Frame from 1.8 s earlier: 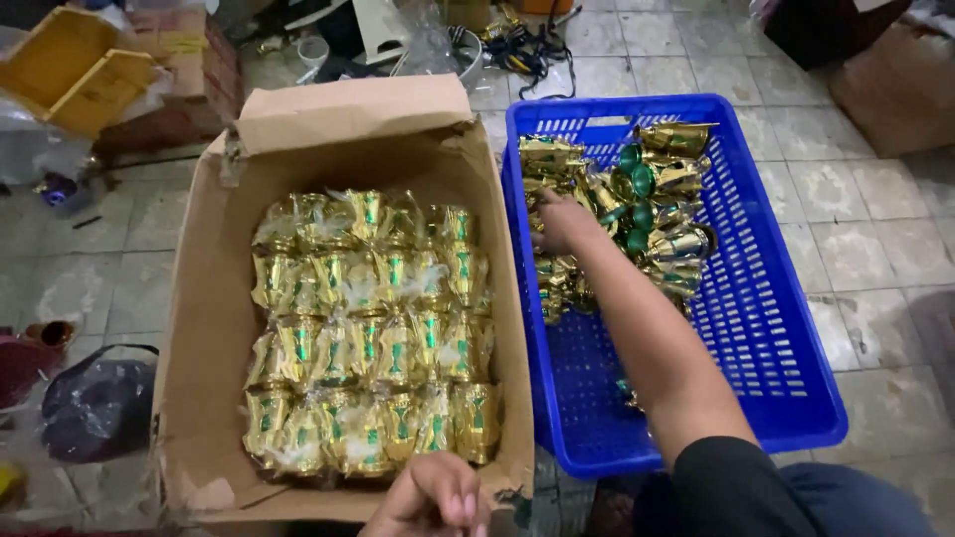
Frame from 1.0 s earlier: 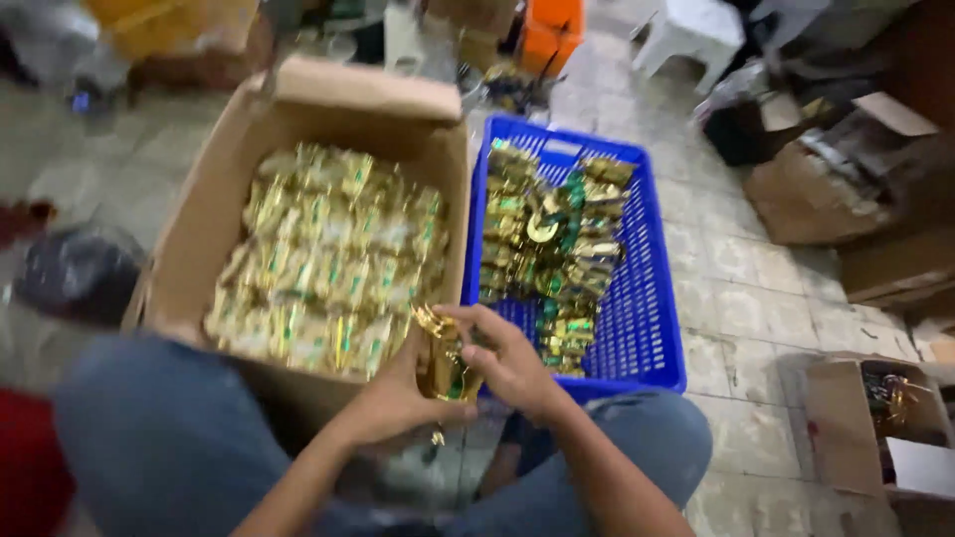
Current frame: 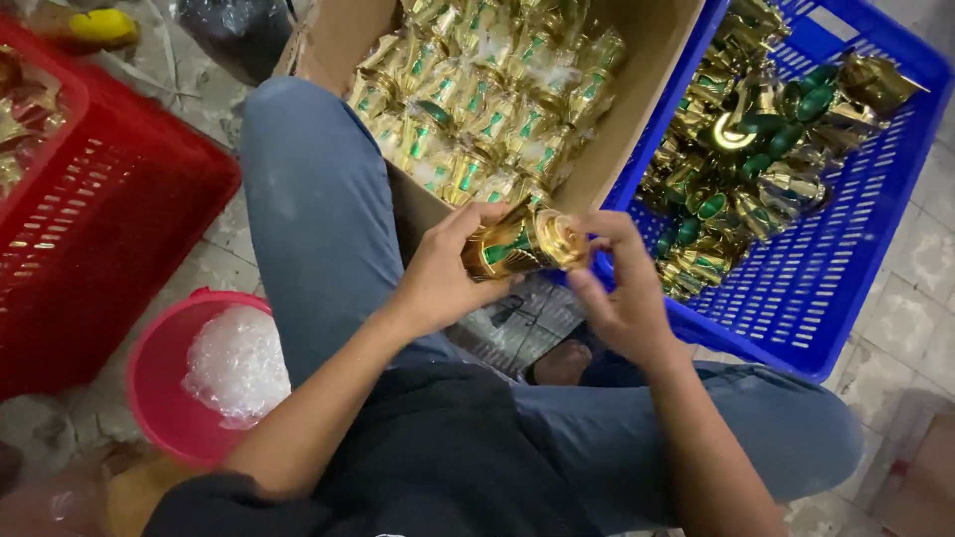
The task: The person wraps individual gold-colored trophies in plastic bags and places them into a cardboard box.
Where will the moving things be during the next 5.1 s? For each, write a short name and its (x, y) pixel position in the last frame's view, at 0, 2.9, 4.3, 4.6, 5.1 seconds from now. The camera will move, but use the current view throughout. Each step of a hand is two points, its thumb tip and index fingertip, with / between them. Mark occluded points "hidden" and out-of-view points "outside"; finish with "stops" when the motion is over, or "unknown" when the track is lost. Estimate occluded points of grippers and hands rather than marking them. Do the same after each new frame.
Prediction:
gold trophy cup with green emblem: (510, 246) (785, 240) (703, 169) (605, 223) (572, 286)
round gold trophy lid: (558, 237) (832, 168) (729, 128) (600, 191) (554, 252)
clear plastic bag: hidden outside (602, 96) (599, 114) (550, 215)
left hand: (520, 281)/(514, 210) outside/(220, 9) (543, 103)/(562, 76) (573, 127)/(578, 94) (494, 294)/(514, 250)
right hand: (584, 260)/(585, 224) (819, 198)/(812, 152) (701, 135)/(714, 121) (579, 199)/(572, 175) (531, 266)/(548, 254)

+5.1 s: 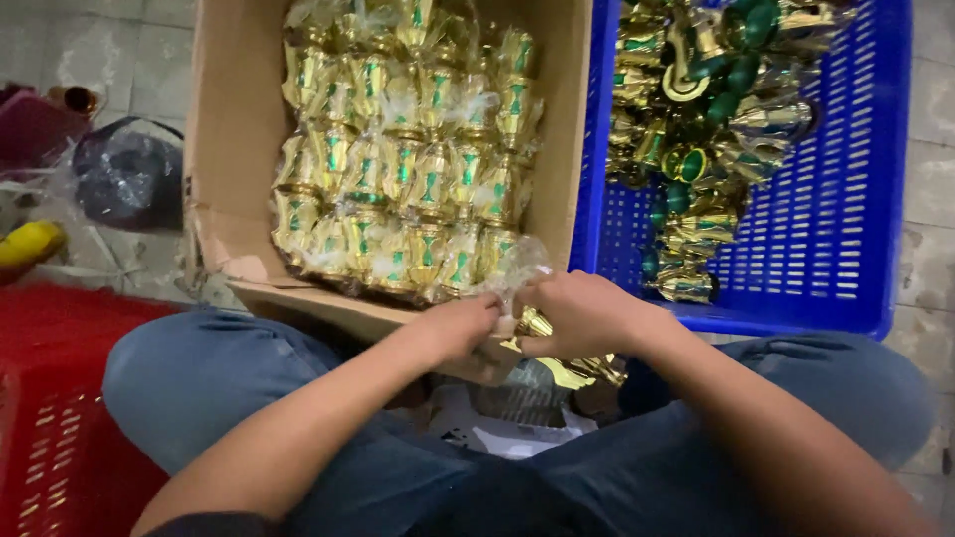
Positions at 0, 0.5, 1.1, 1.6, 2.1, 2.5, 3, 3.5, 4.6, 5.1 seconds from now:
gold trophy cup with green emblem: (567, 355) (579, 408) (562, 325) (555, 314) (622, 204) (549, 222) (509, 235) (506, 242) (492, 249) (478, 273)
round gold trophy lid: (534, 324) (529, 383) (549, 290) (535, 278) (616, 145) (574, 215) (538, 226) (512, 233) hidden hidden
clear plastic bag: (516, 276) (510, 322) (517, 216) (504, 195) (499, 192) (498, 213) (534, 205) (489, 237) (514, 234) (527, 240)
left hand: (493, 379)/(496, 318) (494, 388)/(495, 385) (480, 243)/(483, 236) (440, 214)/(463, 186) (435, 225)/(463, 172) (478, 235)/(514, 174) (485, 235)/(538, 187) (498, 248)/(515, 140) (508, 249)/(508, 238) (497, 213)/(463, 258)
right hand: (515, 354)/(531, 323) (524, 411)/(521, 386) (531, 308)/(528, 288) (512, 291)/(497, 264) (626, 159)/(572, 156) (548, 223)/(590, 173) (491, 263)/(493, 216) (489, 282)/(480, 240) (530, 263)/(535, 195) (589, 207)/(610, 208)

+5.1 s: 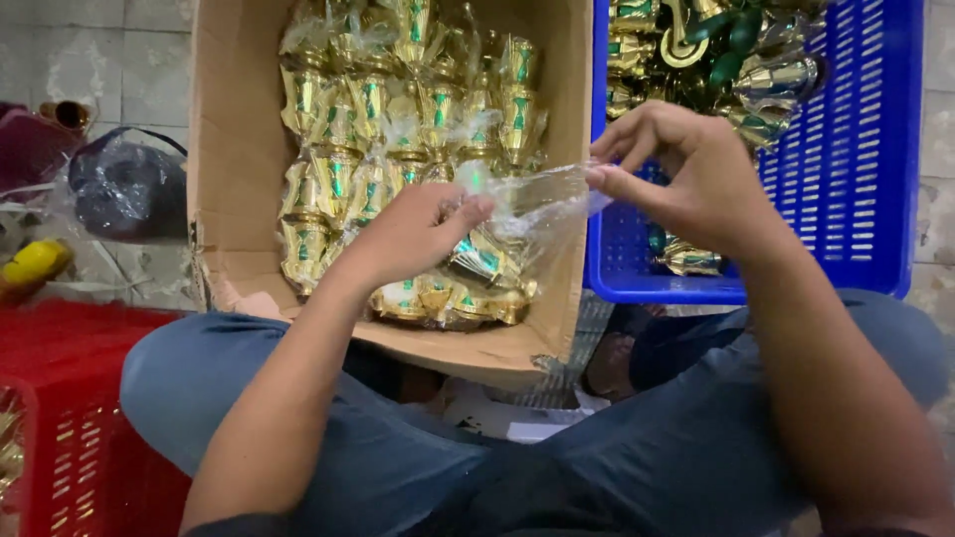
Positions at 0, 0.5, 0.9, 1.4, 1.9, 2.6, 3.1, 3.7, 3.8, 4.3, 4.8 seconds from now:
gold trophy cup with green emblem: (477, 258) (509, 269) (505, 278) (497, 299) (511, 304) (516, 295) (510, 255) (500, 212) (508, 217) (516, 232) (515, 238)
round gold trophy lid: hidden (488, 259) (487, 238) (490, 270) (495, 272) (494, 259) (471, 231) (450, 201) (454, 205) (475, 233) hidden
clear plastic bag: (525, 221) (536, 241) (544, 233) (539, 258) (550, 281) (555, 258) (535, 180) (529, 133) (533, 141) (528, 168) (511, 219)
left hand: (492, 195)/(461, 244) (529, 290)/(529, 246) (510, 247)/(518, 223) (528, 292)/(517, 257) (535, 284)/(527, 249) (531, 268)/(540, 236) (508, 225)/(524, 204) (487, 194)/(469, 150) (495, 196)/(496, 168) (422, 129)/(484, 135) (434, 152)/(456, 177)
right hand: (588, 182)/(610, 181) (536, 194)/(534, 202) (590, 144)/(574, 128) (564, 198)/(541, 188) (525, 222)/(533, 212) (567, 206)/(533, 150) (601, 163)/(568, 176) (660, 86)/(601, 68) (582, 135)/(539, 131) (632, 115)/(582, 83) (557, 164)/(528, 202)

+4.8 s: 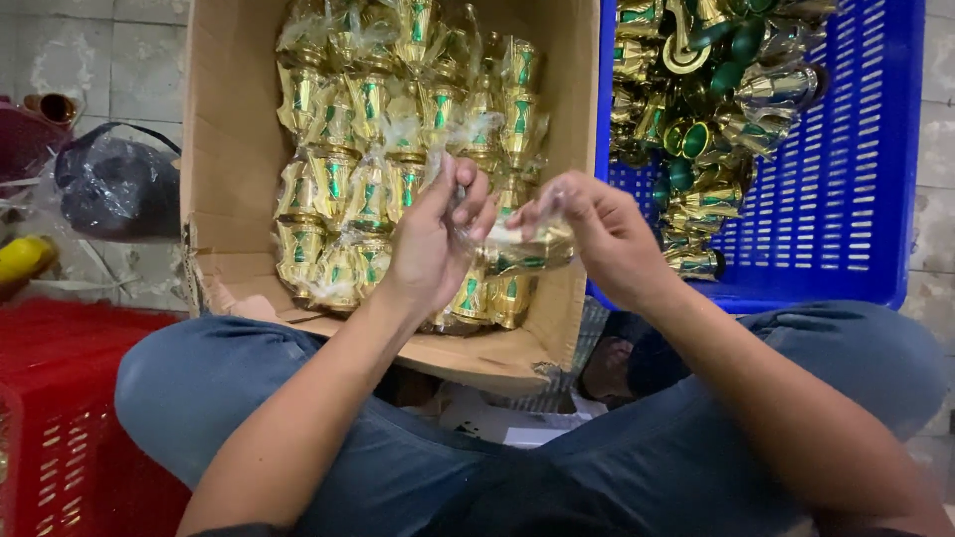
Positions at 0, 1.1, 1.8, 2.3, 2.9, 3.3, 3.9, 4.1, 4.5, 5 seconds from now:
gold trophy cup with green emblem: (522, 251) (526, 249) (519, 275) (511, 273) (506, 273) (514, 268) (501, 235) (498, 248) (509, 255) (499, 241)
clear plastic bag: (519, 231) (538, 185) (517, 254) (514, 253) (506, 251) (534, 235) (501, 221) (502, 241) (516, 251) (500, 227)
left hand: (441, 162)/(464, 188) (443, 151)/(475, 140) (478, 183)/(507, 222) (528, 221)/(540, 177) (511, 208)/(478, 224) (535, 243)/(518, 255) (504, 210)/(495, 217) (515, 219)/(504, 222) (522, 231)/(507, 238) (472, 194)/(465, 214)
right hand: (568, 178)/(536, 215) (645, 129)/(581, 106) (541, 203)/(557, 232) (522, 235)/(488, 211) (506, 230)/(501, 222) (533, 191)/(528, 204) (515, 226)/(499, 215) (511, 237)/(500, 241) (500, 274)/(521, 269) (539, 219)/(542, 230)

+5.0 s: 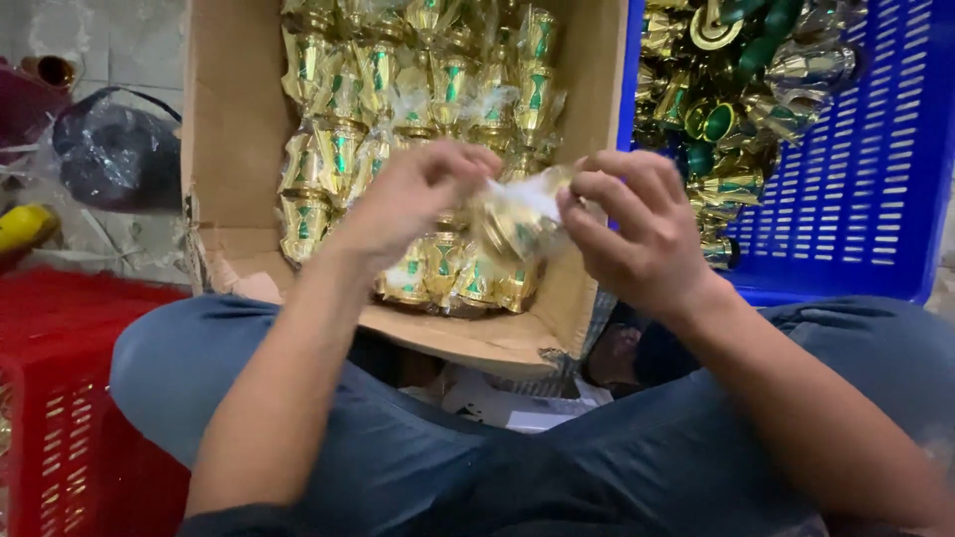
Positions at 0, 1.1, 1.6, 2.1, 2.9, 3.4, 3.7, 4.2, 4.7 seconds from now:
gold trophy cup with green emblem: (519, 221) (583, 219) (572, 219) (598, 191) (588, 194) (552, 175) (520, 105) outside outside
round gold trophy lid: hidden (591, 176) (569, 187) (608, 140) (592, 161) (551, 137) (523, 70) outside hidden
clear plastic bag: (521, 206) (588, 205) (578, 207) (601, 180) (592, 181) (547, 164) (509, 107) outside outside
left hand: (492, 169)/(483, 191) (514, 159)/(504, 169) (520, 203)/(512, 197) (522, 196)/(528, 178) (557, 209)/(545, 194) (531, 178)/(514, 178) (471, 153)/(488, 141) (448, 194)/(403, 137) (476, 223)/(436, 164)
right hand: (563, 199)/(565, 210) (551, 245)/(551, 211) (527, 249)/(535, 194) (558, 168)/(569, 167) (570, 189)/(572, 166) (558, 191)/(613, 113) (505, 122)/(528, 57) outside outside

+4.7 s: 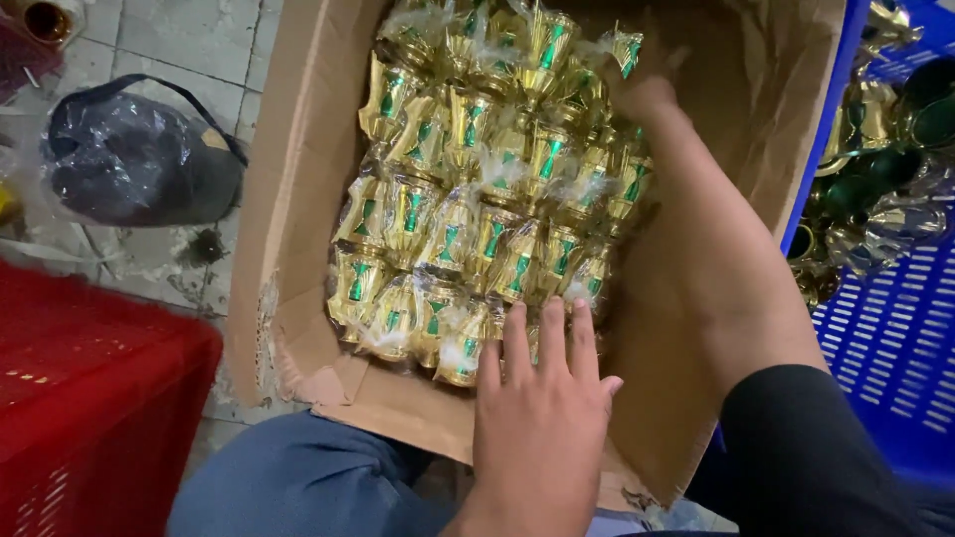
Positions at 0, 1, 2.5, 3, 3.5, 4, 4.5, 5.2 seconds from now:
gold trophy cup with green emblem: (624, 63) (617, 77) (630, 108) hidden hidden hidden hidden hidden
clear plastic bag: (616, 58) (616, 69) (632, 99) hidden hidden hidden hidden hidden
gold trophy cup with green emblem: (811, 329) (811, 329) (811, 329) (811, 329) (811, 329) (797, 320) (887, 380) outside
left hand: (616, 384)/(578, 305) (612, 387)/(576, 309) (646, 430)/(615, 354) unknown
right hand: (605, 59)/(652, 19) (627, 83)/(683, 61) (724, 105)/(727, 96) (942, 238)/(921, 229) (811, 305)/(815, 313) (774, 291)/(801, 317) (825, 331)/(810, 321) outside

